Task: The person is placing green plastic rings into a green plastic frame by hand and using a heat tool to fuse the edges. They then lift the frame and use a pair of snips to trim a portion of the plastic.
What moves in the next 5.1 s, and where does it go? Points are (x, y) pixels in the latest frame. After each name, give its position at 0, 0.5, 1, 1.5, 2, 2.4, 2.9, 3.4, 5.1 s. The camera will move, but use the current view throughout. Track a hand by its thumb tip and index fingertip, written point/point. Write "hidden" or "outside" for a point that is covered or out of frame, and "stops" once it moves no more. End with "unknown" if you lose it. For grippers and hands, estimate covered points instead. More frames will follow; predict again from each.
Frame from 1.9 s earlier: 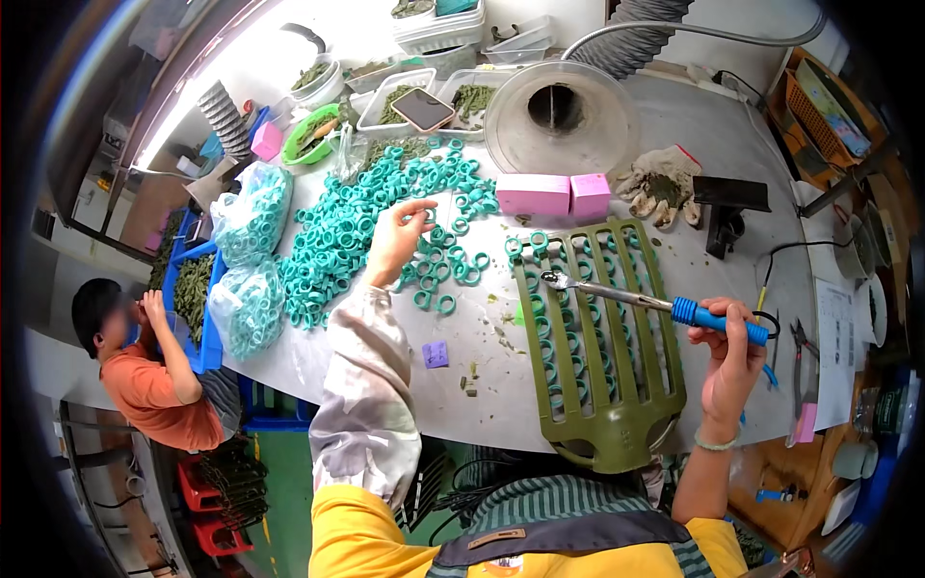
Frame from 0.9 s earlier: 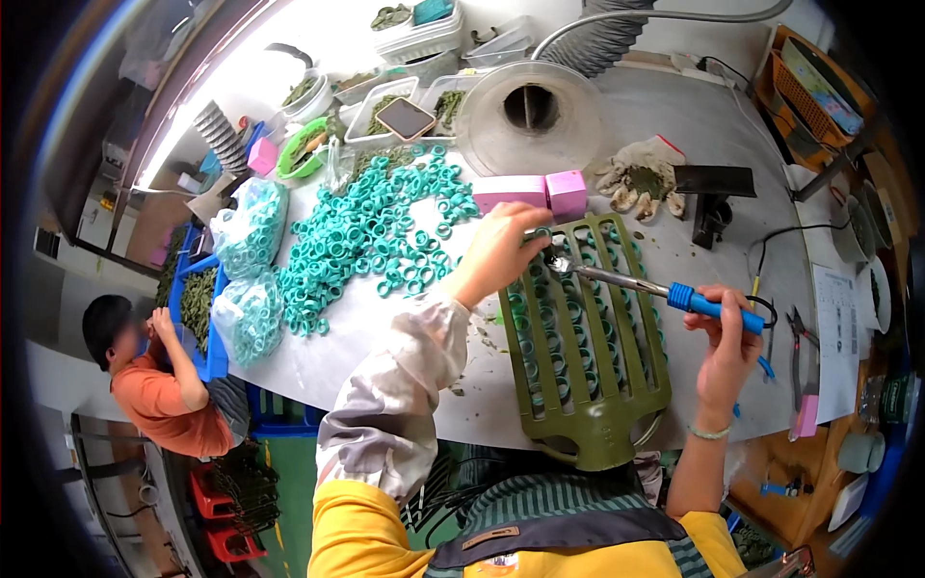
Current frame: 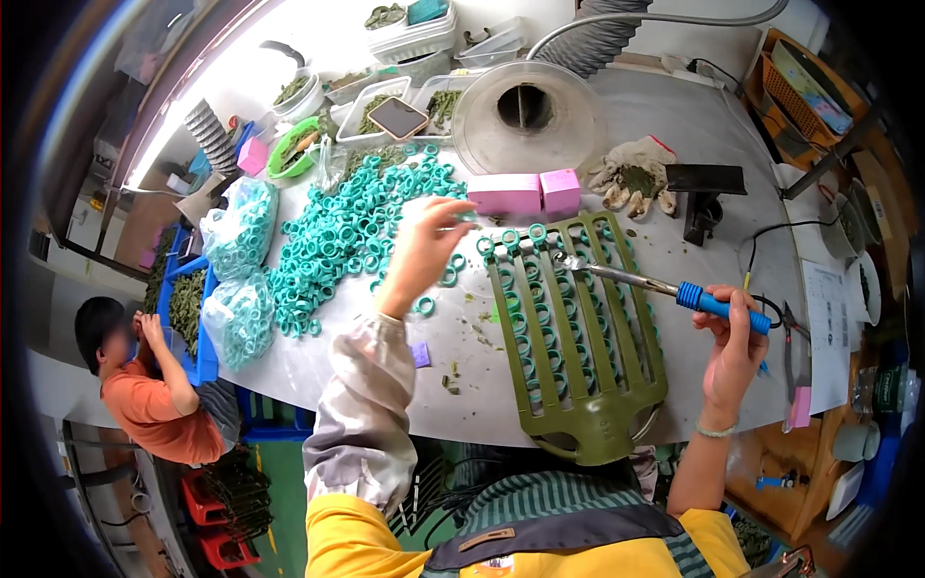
blue-handled soldering iron: (679, 293) (666, 272) (685, 295) (695, 296) (696, 278) (706, 286) (706, 299) (720, 299) (705, 305)
teal plastic ring: (468, 217) (564, 227) stops
teal plastic ring: hidden hidden (434, 221) (454, 206) (587, 220) stops
teal plastic ring: hidden hidden hidden hidden hidden hidden (420, 241) (495, 221) (608, 218)
left hand: (471, 227)/(475, 207) (561, 235)/(567, 217) (419, 221)/(429, 218) (461, 218)/(456, 210) (588, 230)/(591, 211) (586, 228)/(588, 210) (410, 254)/(420, 237) (494, 233)/(498, 213) (339, 304)/(321, 298)
right hand: (738, 297)/(717, 297) (722, 280)/(702, 280) (744, 298)/(722, 297) (754, 301)/(733, 301) (747, 288)/(729, 286) (757, 295)/(738, 294) (763, 304)/(744, 305) (774, 307)/(756, 306) (767, 305)/(748, 306)

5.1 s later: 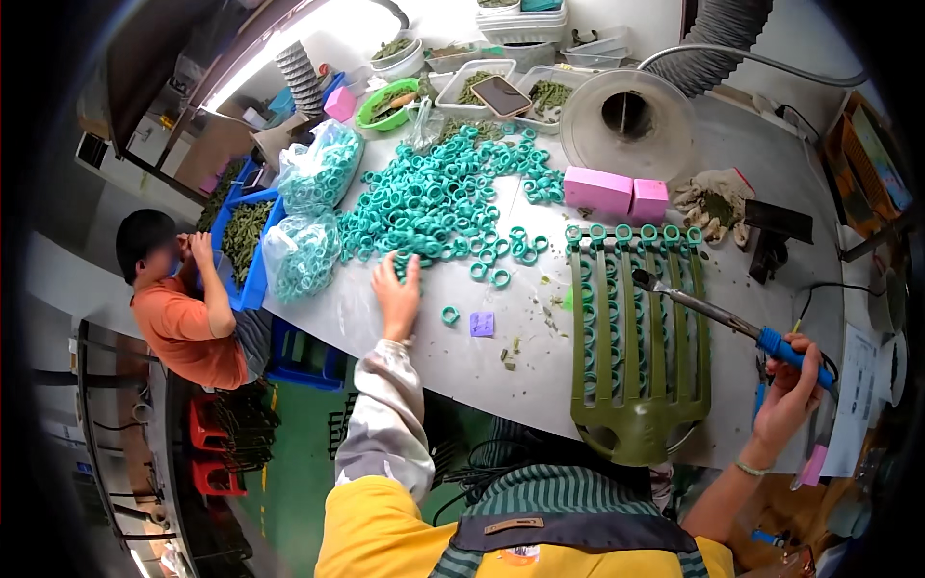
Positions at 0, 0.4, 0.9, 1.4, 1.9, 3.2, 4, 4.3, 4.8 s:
blue-handled soldering iron: (760, 337) (753, 338) (740, 339) (692, 308) (695, 314) (701, 324) (690, 327) (697, 340) (703, 340)
teal plastic ring: hidden hidden hidden hidden hidden (517, 268) (565, 277) stops
teal plastic ring: hidden hidden hidden hidden hidden hidden hidden (484, 212) (489, 239)
left hand: (410, 260)/(392, 251) (470, 277)/(466, 257) (488, 290)/(487, 280) (561, 270)/(570, 251) (568, 266)/(576, 248) (518, 282)/(524, 261) (567, 288)/(575, 272) (499, 219)/(494, 215) (492, 248)/(496, 233)
right hand: (813, 350)/(796, 347) (809, 350)/(790, 347) (799, 349)/(779, 348) (748, 318)/(727, 313) (748, 321)/(729, 317) (760, 330)/(740, 329) (744, 331)/(724, 332) (757, 341)/(736, 342) (761, 345)/(740, 346)

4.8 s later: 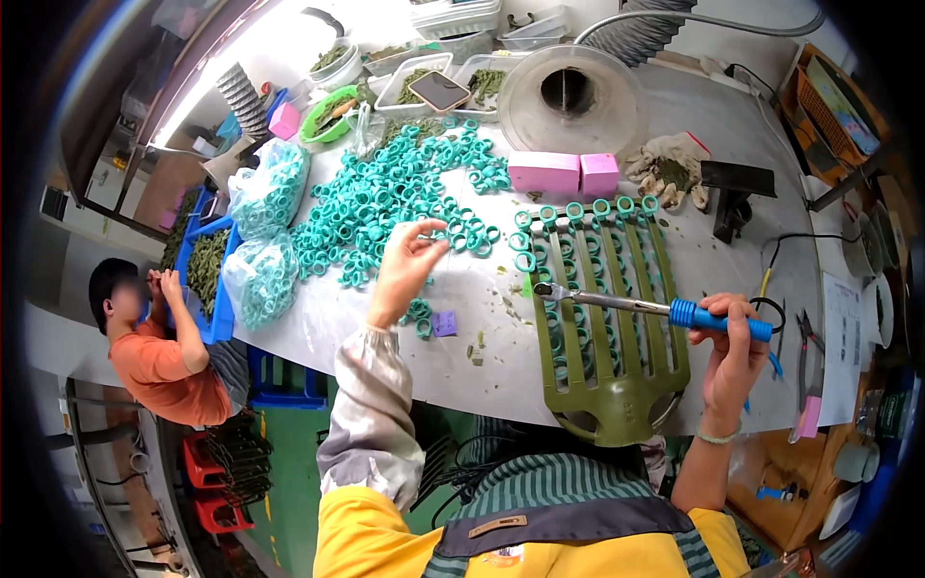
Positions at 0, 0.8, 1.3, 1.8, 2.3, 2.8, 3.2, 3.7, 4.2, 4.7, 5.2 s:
blue-handled soldering iron: (672, 311) (674, 325) (676, 332) (683, 334) (678, 333) (675, 342) (676, 351) (678, 352) (685, 363) (692, 371) (674, 372)
teal plastic ring: (439, 236) (529, 288) stops
teal plastic ring: hidden hidden hidden (457, 235) (517, 313) (528, 314) (526, 307) stops
teal plastic ring: hidden hidden hidden hidden hidden hidden (439, 276) (523, 339) (531, 334) (529, 326) (529, 326)
teal plastic ring: hidden hidden hidden hidden hidden hidden hidden hidden hidden (442, 257) (535, 370)
left hand: (444, 245)/(446, 229) (529, 293)/(534, 276) (443, 260)/(445, 249) (457, 242)/(466, 230) (514, 327)/(527, 302) (526, 325)/(538, 304) (442, 280)/(436, 268) (522, 353)/(535, 331) (524, 332)/(534, 312) (451, 264)/(443, 258) (530, 380)/(544, 359)
right hand: (735, 308)/(713, 311) (734, 317)/(713, 323) (743, 322)/(721, 327) (750, 326)/(726, 331) (740, 325)/(719, 330) (737, 329)/(715, 337) (742, 336)/(720, 345) (741, 340)/(719, 346) (747, 344)/(726, 354) (753, 354)/(733, 363) (738, 355)/(716, 362)

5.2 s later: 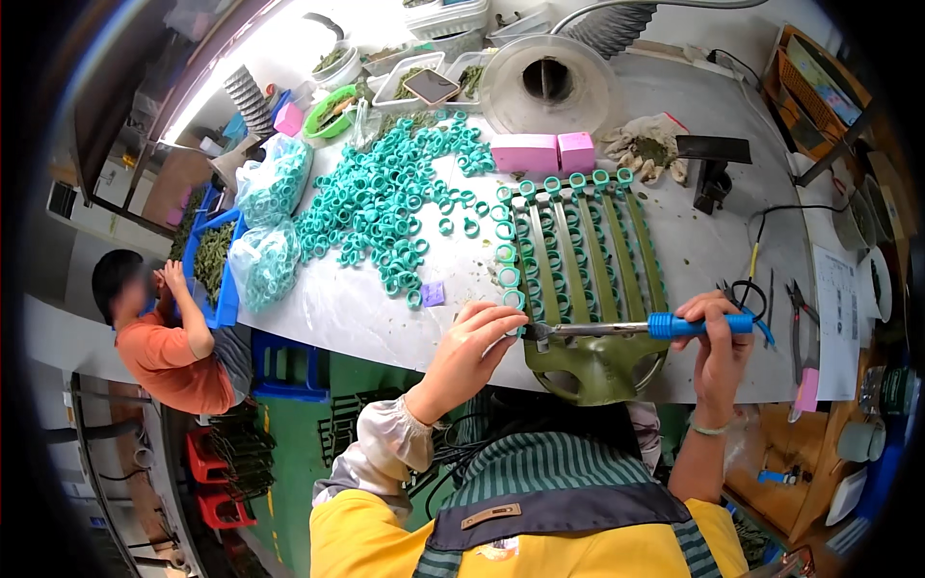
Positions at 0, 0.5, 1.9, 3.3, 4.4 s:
blue-handled soldering iron: (650, 327) (678, 334) (640, 234) (640, 247) (672, 268)
left hand: (512, 342)/(524, 320) (483, 278)/(484, 264) (526, 220)/(532, 203) (529, 239)/(540, 221) (514, 257)/(524, 240)
right hand: (714, 306)/(693, 315) (739, 310)/(720, 320) (695, 233)/(675, 236) (698, 245)/(679, 249) (734, 261)/(711, 266)

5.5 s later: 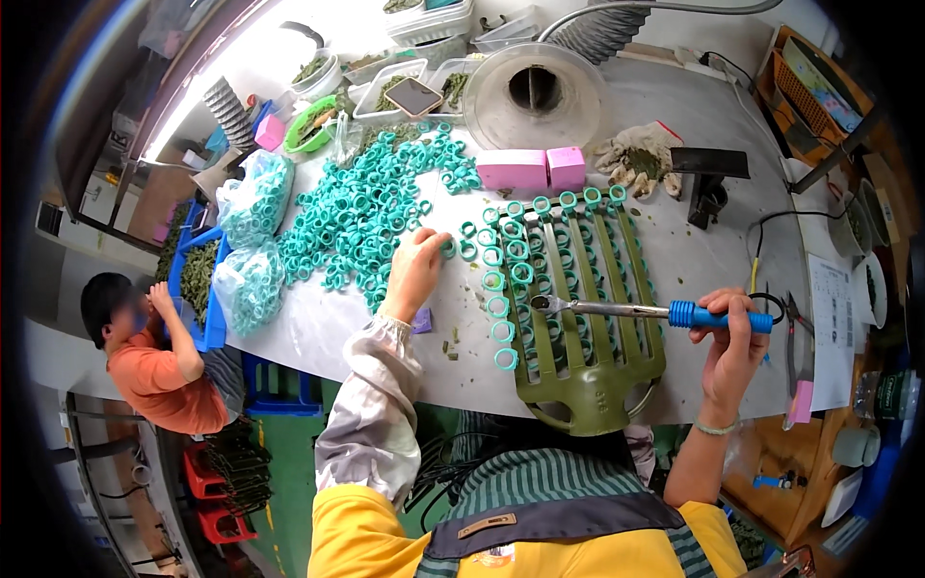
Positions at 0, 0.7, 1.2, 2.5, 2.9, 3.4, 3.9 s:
blue-handled soldering iron: (671, 314) (676, 317) (678, 317) (684, 321) (685, 320) (669, 318) (683, 329)
teal plastic ring: hidden hidden hidden hidden (426, 231) (522, 299) (528, 299)
left hand: (440, 254)/(448, 240) (469, 258)/(473, 239) (429, 264)/(435, 254) (425, 236)/(410, 228) (428, 242)/(423, 238) (523, 309)/(531, 288) (522, 303)/(528, 285)
right hand: (737, 301)/(714, 309) (743, 305)/(722, 313) (745, 305)/(723, 315) (754, 311)/(732, 320) (753, 312)/(731, 321) (733, 308)/(711, 314) (746, 315)/(725, 324)

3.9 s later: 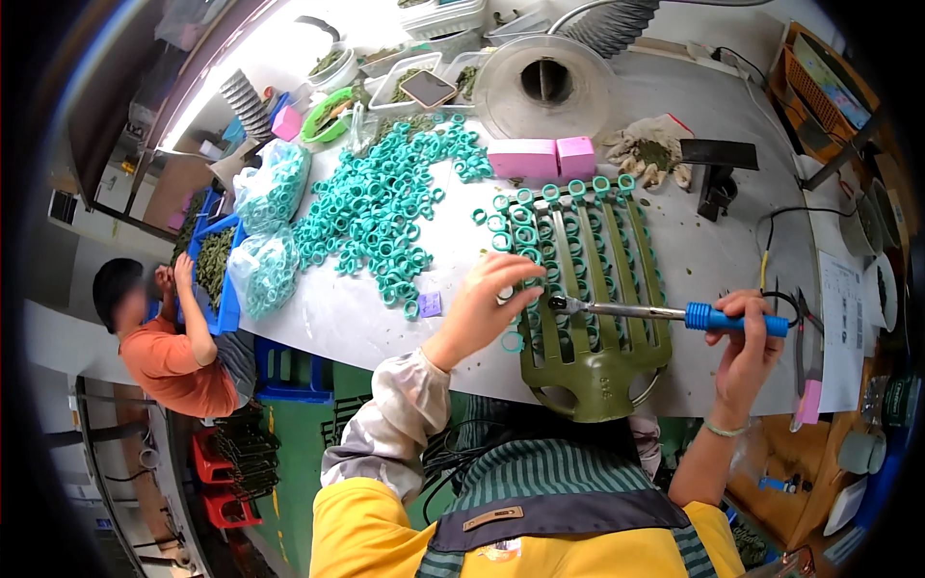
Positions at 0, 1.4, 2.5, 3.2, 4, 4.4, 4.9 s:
blue-handled soldering iron: (687, 315) (686, 330) (668, 340) (712, 336) (709, 277) stops
teal plastic ring: hidden hidden hidden (407, 308) (449, 251) (442, 244) (443, 270)
left hand: (527, 288)/(532, 271) (530, 323)/(543, 302) (536, 348)/(549, 327) (415, 314)/(405, 300) (457, 266)/(456, 247) (456, 243)/(433, 239) (444, 274)/(436, 269)
right hand: (750, 303)/(729, 311) (750, 313)/(728, 321) (739, 322)/(717, 333) (776, 318)/(755, 332) (776, 278)/(753, 280) stops

